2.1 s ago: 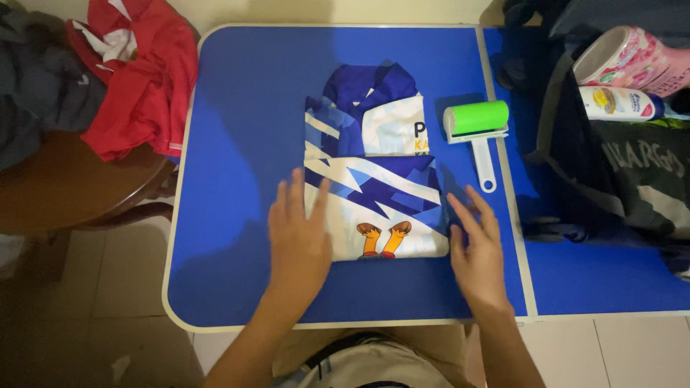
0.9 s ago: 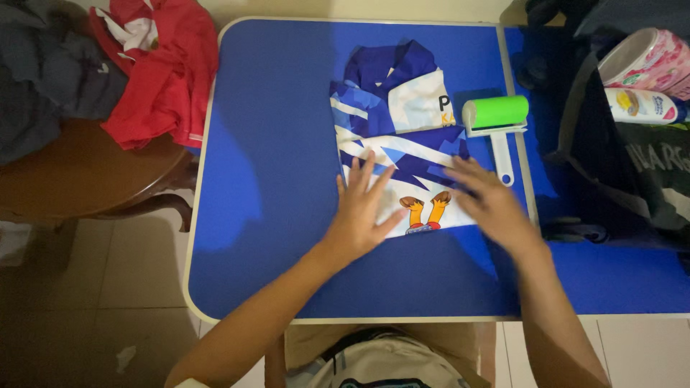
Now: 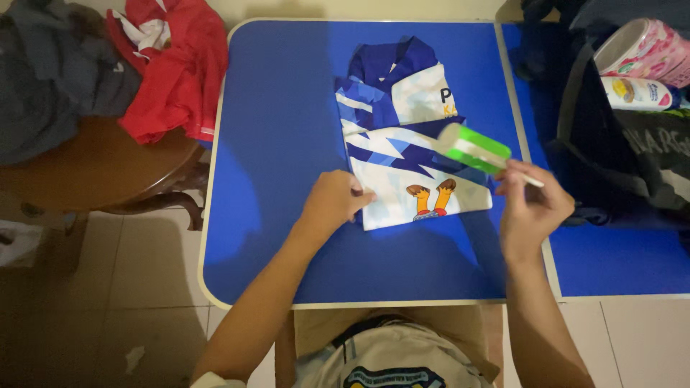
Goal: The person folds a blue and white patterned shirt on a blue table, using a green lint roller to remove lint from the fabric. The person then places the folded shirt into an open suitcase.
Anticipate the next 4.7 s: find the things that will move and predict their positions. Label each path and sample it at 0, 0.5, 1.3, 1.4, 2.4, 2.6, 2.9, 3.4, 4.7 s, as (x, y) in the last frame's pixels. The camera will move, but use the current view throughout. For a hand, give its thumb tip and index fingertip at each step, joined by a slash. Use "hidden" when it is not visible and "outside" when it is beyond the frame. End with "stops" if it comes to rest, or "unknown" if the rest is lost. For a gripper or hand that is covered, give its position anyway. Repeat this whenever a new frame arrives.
green lint roller with white handle: (483, 158) (403, 192) (414, 212) (401, 184) (404, 150) (442, 196) (421, 160) (437, 167) (448, 171)
left hand: (373, 198)/(359, 201) (353, 166)/(349, 150) (355, 172)/(345, 137) (352, 176)/(342, 137) (350, 176)/(338, 140) (348, 178)/(337, 141) (349, 178)/(338, 141) (382, 204)/(373, 156) (385, 231)/(387, 166)
right hand: (509, 171)/(508, 166) (408, 223)/(415, 206) (422, 215)/(417, 217) (409, 188)/(405, 188) (406, 176)/(403, 171) (440, 206)/(438, 207) (423, 191)/(418, 188) (431, 190)/(427, 189) (445, 182)/(439, 180)

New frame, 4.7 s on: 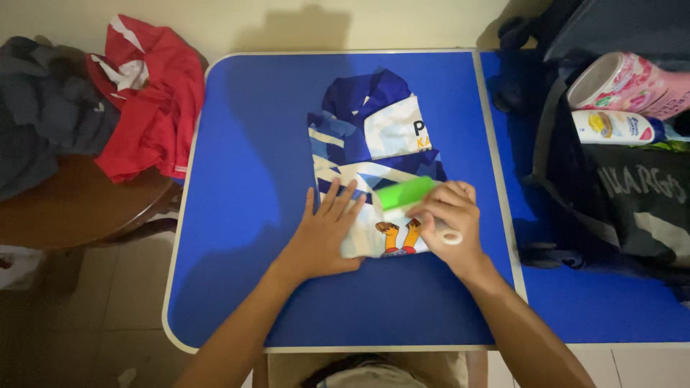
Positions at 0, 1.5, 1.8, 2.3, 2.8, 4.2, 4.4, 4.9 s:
green lint roller with white handle: (414, 206) (436, 215) (425, 187) (430, 185) (430, 183) (412, 225) (370, 195) (382, 245)
left hand: (361, 260)/(362, 194) (352, 223)/(343, 181) (344, 216)/(334, 178) (341, 211)/(324, 173) (336, 207)/(322, 173) (332, 204)/(321, 169) (329, 202)/(319, 168) (332, 198)/(330, 166)
right hand: (417, 214)/(411, 211) (446, 204)/(436, 207) (433, 199)/(428, 195) (436, 203)/(431, 198) (435, 197)/(431, 193) (421, 236)/(414, 232) (373, 212)/(371, 204) (385, 259)/(377, 251)

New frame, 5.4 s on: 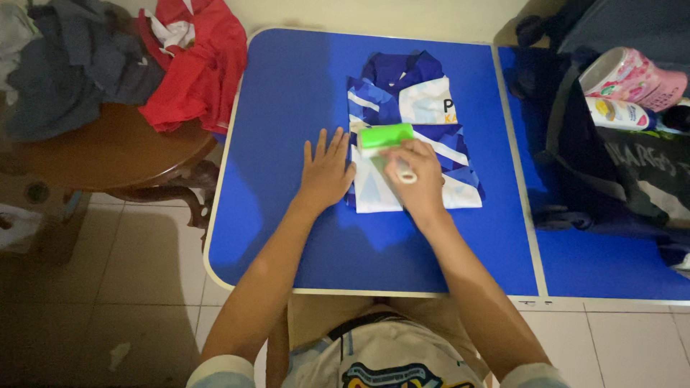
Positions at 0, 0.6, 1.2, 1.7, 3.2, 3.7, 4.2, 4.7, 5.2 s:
green lint roller with white handle: (389, 148) (420, 151) (437, 194) (432, 165) (437, 145) (476, 213) (449, 123) (496, 195) (501, 147)
left hand: (352, 165)/(343, 134) (358, 169)/(359, 138) (395, 214)/(383, 163) (395, 215)/(382, 164) (399, 224)/(382, 167) (397, 226)/(381, 166) (394, 231)/(381, 165) (393, 230)/(381, 166) (376, 224)/(385, 190)
right hand: (387, 162)/(383, 153) (429, 158)/(425, 150) (442, 222)/(438, 209) (435, 193)/(431, 177) (444, 170)/(438, 155) (488, 239)/(482, 231) (450, 146)/(445, 132) (512, 213)/(501, 207) (479, 199)/(498, 158)

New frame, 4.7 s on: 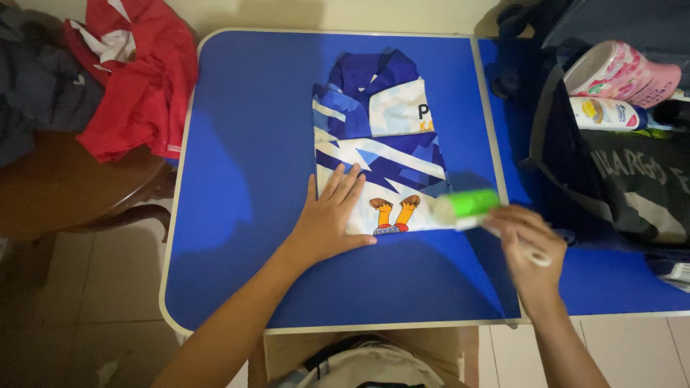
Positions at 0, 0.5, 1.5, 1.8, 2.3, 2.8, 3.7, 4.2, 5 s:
blue and white patterned shirt: (378, 145) (378, 145) (383, 204) (369, 182) (372, 187) (368, 190) stops
green lint roller with white handle: (478, 217) (486, 157) (492, 163) stops
left hand: (374, 245)/(360, 176) (356, 239)/(365, 203) (311, 201)/(318, 185) (311, 134)/(306, 123) (314, 195)/(297, 166) (314, 181)/(304, 161) (307, 178)/(304, 155) (347, 197)/(341, 160) (364, 228)/(321, 159)
right hand: (498, 228)/(487, 221) (466, 207)/(485, 164) (454, 204)/(448, 190) (420, 136)/(422, 120) (429, 197)/(441, 169) (421, 192)/(423, 174) (426, 189)/(433, 159) (422, 194)/(425, 158) (394, 201)/(412, 159)

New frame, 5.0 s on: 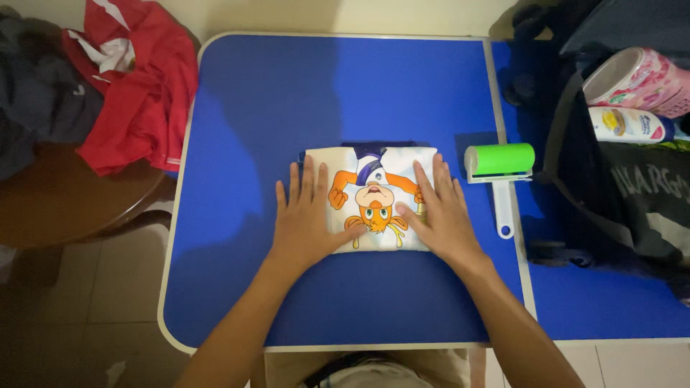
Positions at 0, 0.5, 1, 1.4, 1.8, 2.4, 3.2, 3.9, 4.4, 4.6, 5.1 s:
blue and white patterned shirt: (371, 198) (357, 179) (359, 165) (360, 164) (361, 176) (363, 178) stops
green lint roller with white handle: (500, 176) (500, 176) (500, 176) (500, 176) (500, 176) (500, 176) (500, 176) (500, 176) (503, 146) (441, 162) (385, 187)
left hand: (367, 236)/(323, 164) (314, 206)/(329, 170) (324, 203)/(325, 161) (336, 208)/(329, 168) (317, 193)/(295, 163) (308, 187)/(300, 168) (310, 190)/(300, 176) (312, 203)/(300, 192) (326, 205)/(322, 186) (326, 213)/(329, 184) (312, 151)/(304, 128)
right hand: (398, 207)/(417, 164) (408, 204)/(414, 179) (398, 216)/(391, 198) (401, 212)/(398, 189) (419, 196)/(421, 178) (426, 200)/(429, 179) (428, 196)/(434, 165) (470, 187)/(485, 155) (492, 181)/(510, 149) (451, 197)/(458, 169) (398, 227)/(410, 194)

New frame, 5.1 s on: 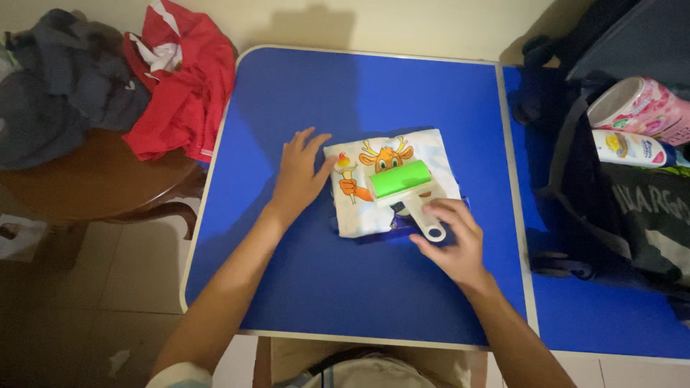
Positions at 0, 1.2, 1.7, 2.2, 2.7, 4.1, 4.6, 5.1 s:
green lint roller with white handle: (406, 193) (382, 223) (371, 152) (381, 172) (400, 198) (387, 192) (382, 188) (383, 187)
left hand: (333, 161)/(327, 139) (333, 158)/(325, 145) (335, 159)/(326, 143) (332, 160)/(327, 145) (331, 159)/(326, 143) (327, 159)/(313, 150) (322, 158)/(318, 156) (323, 158)/(318, 157)
right hand: (411, 237)/(425, 206) (385, 236)/(391, 232) (377, 172)/(385, 168) (386, 188)/(389, 185) (404, 196)/(407, 195) (383, 214)/(385, 204) (385, 214)/(385, 204) (387, 209)/(381, 200)

